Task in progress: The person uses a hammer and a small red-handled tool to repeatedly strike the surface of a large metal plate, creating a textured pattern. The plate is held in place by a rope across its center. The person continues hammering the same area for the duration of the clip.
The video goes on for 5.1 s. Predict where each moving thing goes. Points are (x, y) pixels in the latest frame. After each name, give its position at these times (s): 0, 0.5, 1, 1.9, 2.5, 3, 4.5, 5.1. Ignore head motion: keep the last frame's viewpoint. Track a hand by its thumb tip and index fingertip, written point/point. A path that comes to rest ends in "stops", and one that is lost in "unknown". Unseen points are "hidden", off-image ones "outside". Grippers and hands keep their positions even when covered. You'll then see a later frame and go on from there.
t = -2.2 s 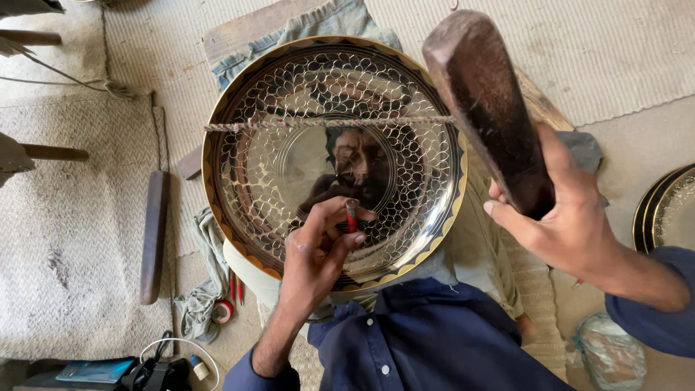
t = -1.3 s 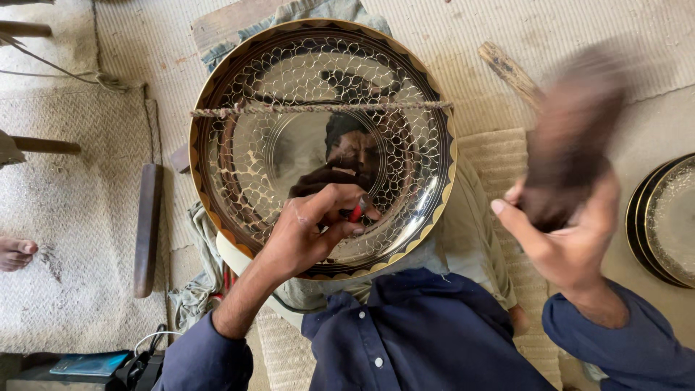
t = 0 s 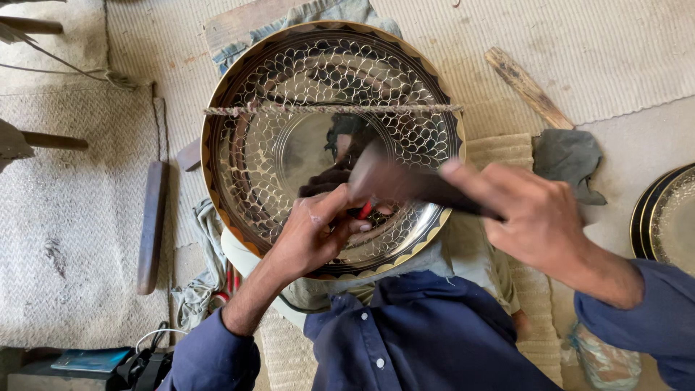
dark wooden mallet stick: (451, 190) (454, 190) (458, 203) (525, 149) (437, 167) (434, 181) (445, 126) (457, 134)
small red-handled chisel: (366, 209) (366, 213) (365, 218) (356, 194) stops
left hand: (352, 224)/(371, 192) (356, 225)/(369, 195) (355, 228)/(363, 211) (361, 212)/(359, 176) (360, 214)/(358, 182) (361, 214)/(362, 187) (355, 211)/(356, 178) (353, 211)/(354, 178)
right hand: (490, 205)/(450, 161) (484, 207)/(462, 156) (499, 203)/(456, 176) (483, 209)/(519, 160) (476, 209)/(478, 159) (465, 189)/(443, 151) (471, 180)/(468, 102) (482, 184)/(492, 110)

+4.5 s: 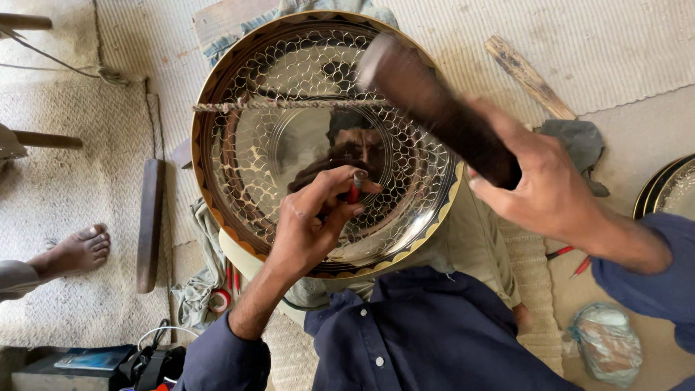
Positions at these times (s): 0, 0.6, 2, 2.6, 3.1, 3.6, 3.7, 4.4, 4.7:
dark wooden mallet stick: (447, 117) (460, 126) (451, 135) (446, 139) (445, 170) (438, 173) (461, 129) (465, 124) (452, 129)
right hand: (474, 174)/(471, 92) (486, 177)/(497, 101) (482, 188)/(475, 110) (479, 195)/(468, 118) (477, 179)/(443, 144) (483, 199)/(455, 148) (477, 194)/(477, 111) (478, 189)/(479, 112) (478, 181)/(479, 105)

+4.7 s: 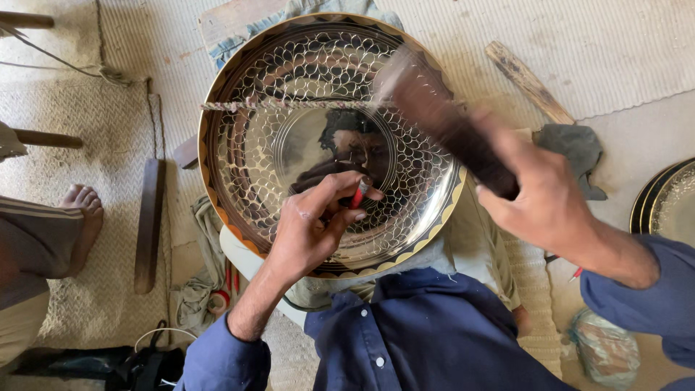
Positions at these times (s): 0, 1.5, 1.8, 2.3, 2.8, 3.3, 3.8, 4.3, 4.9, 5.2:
dark wooden mallet stick: (454, 130) (461, 138) (487, 132) (502, 127) (539, 195) (585, 191) (431, 223) (450, 201) (496, 189) (449, 205)
small red-handled chisel: (359, 193) (361, 197) (360, 201) (356, 194) (355, 212) (368, 223) (368, 222) (369, 226) (373, 217) (374, 219)
left hand: (350, 212)/(359, 181) (355, 214)/(362, 181) (358, 217)/(362, 185) (355, 210)/(357, 179) (361, 230)/(359, 193) (364, 246)/(373, 203) (362, 246)/(375, 203) (362, 249)/(376, 208) (371, 238)/(381, 198) (370, 241)/(382, 199)
right hand: (479, 181)/(480, 107) (484, 193)/(483, 112) (484, 188)/(502, 103) (494, 183)/(520, 104) (478, 226)/(492, 204) (552, 282)/(571, 222) (456, 269)/(458, 202) (465, 256)/(474, 187) (485, 251)/(507, 186) (473, 262)/(482, 192)

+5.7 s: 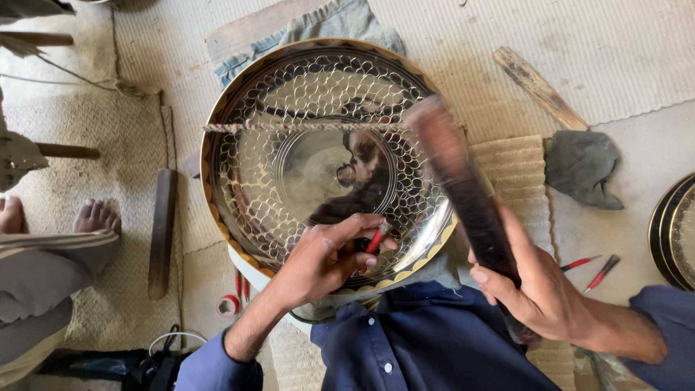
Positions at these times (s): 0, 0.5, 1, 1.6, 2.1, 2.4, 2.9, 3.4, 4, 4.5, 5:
dark wooden mallet stick: (476, 212) (479, 208) (496, 231) (464, 247) (490, 236) (452, 245) (438, 245) (440, 235) (477, 220) (435, 244) (443, 238)
small red-handled chisel: (377, 239) (377, 240) (383, 245) (382, 248) (381, 244) (381, 248) stops
left hand: (370, 262)/(382, 220) (369, 262)/(383, 221) (382, 267)/(395, 228) (381, 268)/(396, 231) (379, 262)/(395, 224) (379, 267)/(396, 228) (378, 266)/(400, 227) (381, 267)/(399, 228) (382, 271)/(399, 234) (380, 270)/(396, 241) (379, 269)/(399, 235)
right hand: (474, 274)/(478, 203) (469, 275)/(481, 211) (488, 298)/(509, 224) (471, 302)/(488, 238) (487, 298)/(518, 233) (477, 309)/(487, 254) (470, 304)/(472, 242) (471, 300)/(474, 238) (469, 285)/(485, 222) (474, 305)/(469, 246) (478, 302)/(479, 242)

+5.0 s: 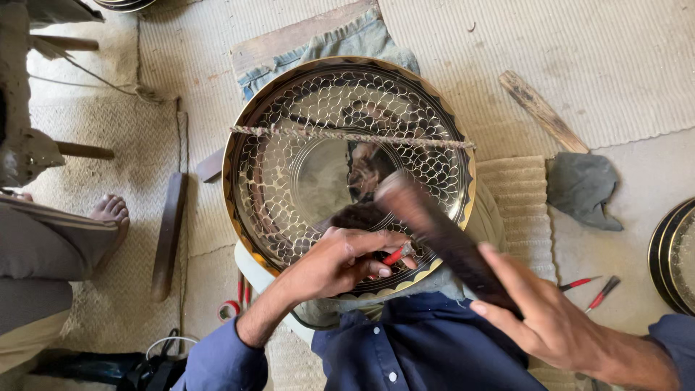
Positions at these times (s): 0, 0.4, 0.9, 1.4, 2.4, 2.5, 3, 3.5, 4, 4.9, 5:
dark wooden mallet stick: (454, 248) (448, 254) (511, 257) (542, 220) (506, 186) (465, 230) (464, 223) (478, 210) (496, 194) (489, 200) (457, 228)
small red-handled chisel: (394, 256) (395, 257) (376, 228) (380, 234) (386, 236) (387, 238) stops
left hand: (392, 272)/(413, 240) (390, 273)/(413, 248) (377, 246)/(382, 212) (380, 255)/(381, 217) (385, 255)/(389, 218) (384, 257)/(394, 221) (389, 254)/(395, 217) (386, 255)/(391, 217) (384, 255)/(392, 218) (390, 256)/(398, 222) (390, 257)/(401, 223)
right hand: (487, 314)/(490, 254) (482, 316)/(480, 254) (480, 302)/(493, 258) (496, 273)/(521, 240) (505, 250)/(529, 170) (511, 262)/(471, 214) (504, 259)/(488, 205) (510, 257)/(509, 186) (507, 252)/(523, 176) (491, 255)/(508, 189) (486, 262)/(474, 205)

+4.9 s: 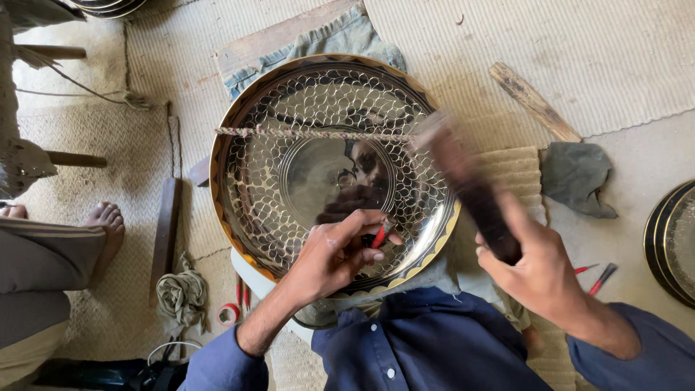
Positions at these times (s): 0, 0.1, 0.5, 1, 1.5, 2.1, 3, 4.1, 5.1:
dark wooden mallet stick: (476, 193) (445, 222) (438, 219) (447, 222) (446, 214) (467, 181) (464, 187) (585, 193) (429, 214)
right hand: (480, 247)/(493, 181) (476, 255)/(461, 198) (485, 250)/(454, 198) (495, 250)/(457, 203) (485, 239)/(472, 188) (484, 232)/(487, 169) (486, 234)/(487, 170) (508, 248)/(560, 209) (474, 231)/(467, 176)

